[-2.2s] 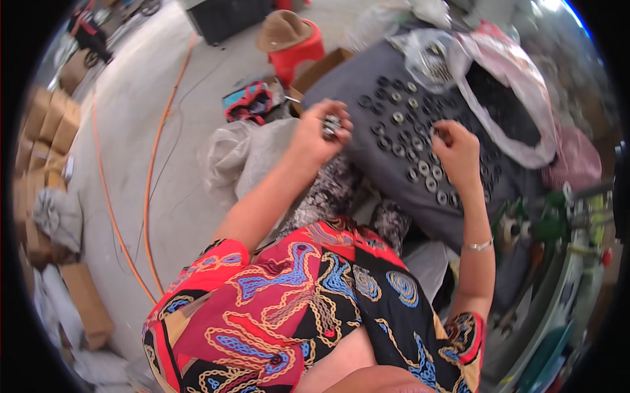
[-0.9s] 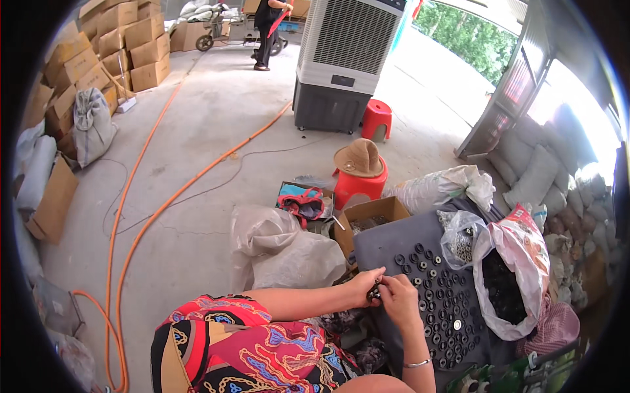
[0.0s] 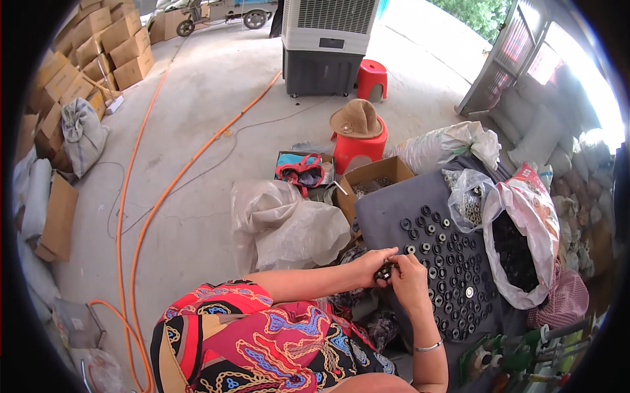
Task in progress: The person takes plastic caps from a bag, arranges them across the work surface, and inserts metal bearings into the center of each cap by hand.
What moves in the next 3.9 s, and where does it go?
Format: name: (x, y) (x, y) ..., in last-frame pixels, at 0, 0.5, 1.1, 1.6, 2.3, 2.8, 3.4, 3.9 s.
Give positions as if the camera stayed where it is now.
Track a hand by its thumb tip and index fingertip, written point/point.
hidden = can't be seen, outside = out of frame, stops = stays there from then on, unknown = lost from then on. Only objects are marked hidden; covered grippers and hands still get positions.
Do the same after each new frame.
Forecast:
handful of metal bearings: (384, 271) (381, 278) (372, 256) (369, 250) (370, 269) (380, 275) (379, 265) (382, 262)
left hand: (395, 246)/(396, 263) (396, 258)/(393, 269) (383, 236)/(389, 246) (378, 233)/(384, 242) (385, 236)/(394, 252) (399, 254)/(397, 266) (391, 245)/(389, 260) (394, 242)/(393, 258)
right hand: (397, 267)/(394, 260) (395, 272)/(400, 265) (414, 231)/(418, 225) (406, 227)/(409, 226) (380, 263)/(384, 260) (393, 267)/(398, 265) (411, 258)/(424, 246) (417, 257)/(426, 246)

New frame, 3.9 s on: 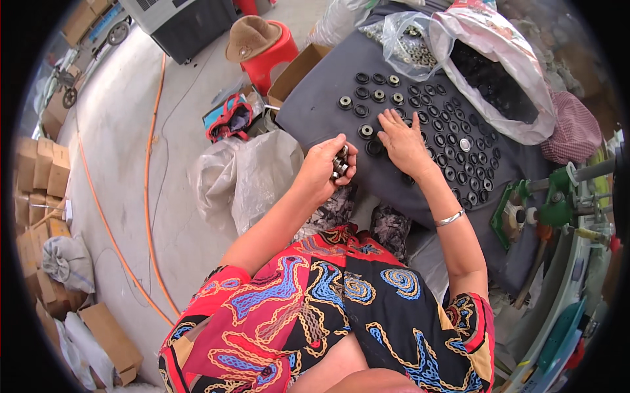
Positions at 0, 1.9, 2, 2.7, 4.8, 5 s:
handful of metal bearings: (340, 163) (364, 194) (364, 194) (364, 178) (371, 169) (370, 173)
small metal bearing: hidden hidden hidden (406, 146) (409, 124) (409, 124)
left hand: (339, 134)/(350, 152) (373, 166)/(377, 184) (374, 165)/(377, 184) (372, 153)/(380, 163) (371, 135)/(385, 152) (373, 137)/(385, 155)
right hand: (380, 133)/(383, 116) (376, 185)/(381, 173) (376, 185)/(380, 173) (402, 151)/(403, 140) (378, 166)/(375, 157) (382, 164)/(380, 154)

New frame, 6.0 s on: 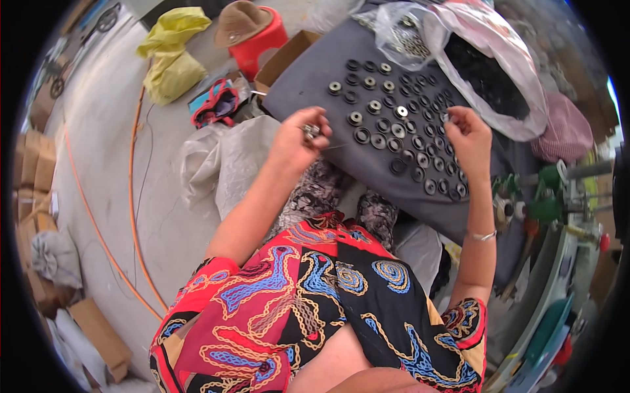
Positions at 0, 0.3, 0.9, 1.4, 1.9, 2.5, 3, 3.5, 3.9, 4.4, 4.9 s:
handful of metal bearings: (311, 132) (316, 120) (320, 127) (324, 125) (366, 160) (336, 132) (286, 119) (298, 103) (307, 89) hidden hidden
small metal bearing: (446, 118) (437, 121) (406, 132) hidden hidden hidden (401, 131) stops
left hand: (319, 112)/(325, 115) (313, 103)/(318, 100) (323, 106)/(325, 108) (328, 106)/(331, 107) (376, 136)/(377, 137) (336, 105)/(343, 111) (287, 94)/(291, 95) (300, 69)/(296, 70) (329, 82)/(322, 82) (322, 88)/(315, 89) (332, 91)/(326, 88)
right hand: (443, 126)/(444, 115) (437, 127)/(438, 115) (406, 136)/(405, 127) (403, 135)/(405, 126) (371, 153)/(373, 138) (398, 148)/(397, 143) (407, 151)/(408, 147) (377, 218)/(377, 216) (335, 244)/(334, 246) (315, 250)/(316, 253) (325, 238)/(325, 236)

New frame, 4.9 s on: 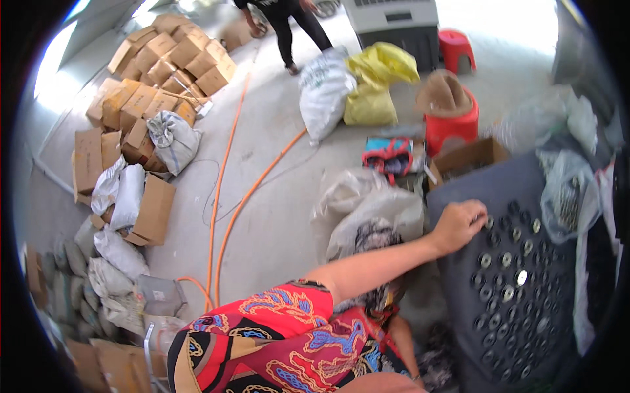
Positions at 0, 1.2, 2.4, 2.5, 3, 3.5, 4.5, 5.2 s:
left hand: (485, 220)/(482, 215) (489, 220)/(486, 215) (481, 203)/(480, 202) (482, 204)/(481, 203) (482, 207)/(481, 207) (482, 210)/(481, 209) (490, 215)/(488, 213) (435, 206)/(435, 208)
right hand: (387, 326)/(388, 324) (417, 313)/(419, 309) (374, 290)/(383, 285) (382, 293)/(386, 289) (376, 330)/(378, 330) (363, 350)/(364, 351) (408, 319)/(408, 318) (478, 383)/(482, 378)

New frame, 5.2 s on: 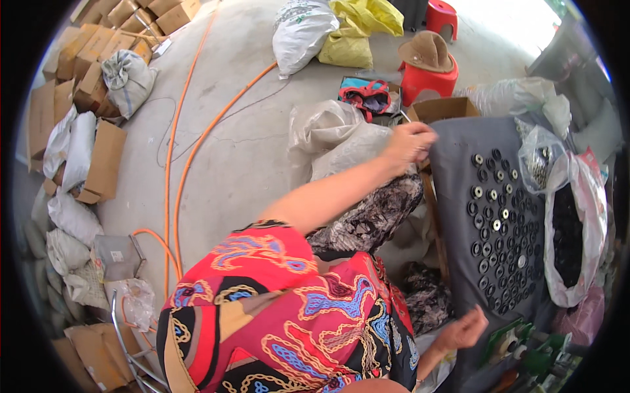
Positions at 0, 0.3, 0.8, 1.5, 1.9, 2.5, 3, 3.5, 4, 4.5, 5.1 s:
translucent white woven sack: (337, 140) (337, 140) (337, 140) (337, 140) (337, 140) (337, 140) (337, 140) (337, 140) (353, 152) (336, 153) (383, 191)
left hand: (432, 137)/(431, 140) (312, 192)/(308, 197) (300, 211)/(294, 213) (299, 222)/(294, 223) (298, 225)/(294, 226) (282, 210)/(282, 211) (286, 214)/(287, 215) (294, 215)/(290, 215) (355, 189)/(361, 182) (315, 154)/(314, 150) (449, 149)/(450, 142)
right hand: (476, 312)/(478, 307) (502, 336)/(510, 337) (502, 334)/(507, 335) (496, 346)/(503, 343) (492, 357)/(498, 357) (501, 345)/(504, 343) (503, 344)/(506, 343) (504, 345)/(508, 345) (502, 339)/(506, 339) (499, 340)/(505, 340) (435, 316)/(439, 314)

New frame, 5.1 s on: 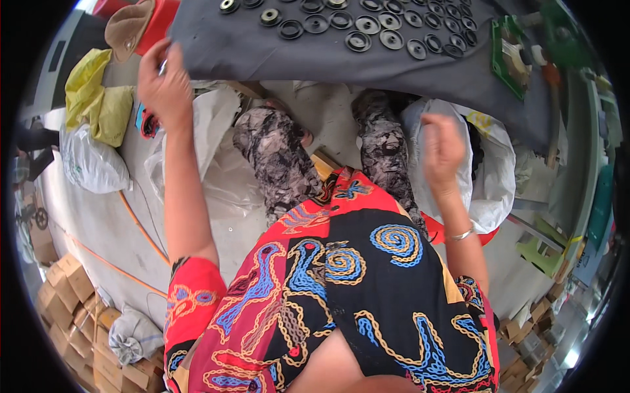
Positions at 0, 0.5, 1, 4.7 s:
handful of metal bearings: (162, 68) (201, 26) (184, 34) hidden
translucent white woven sack: (217, 152) (217, 152) (217, 152) (313, 168)
left hand: (178, 47)/(172, 45) (208, 16)/(201, 14) (197, 20)/(189, 18) (268, 279)/(261, 276)
right hand: (428, 123)/(427, 116) (395, 131)/(381, 133) (376, 177)/(372, 181) unknown

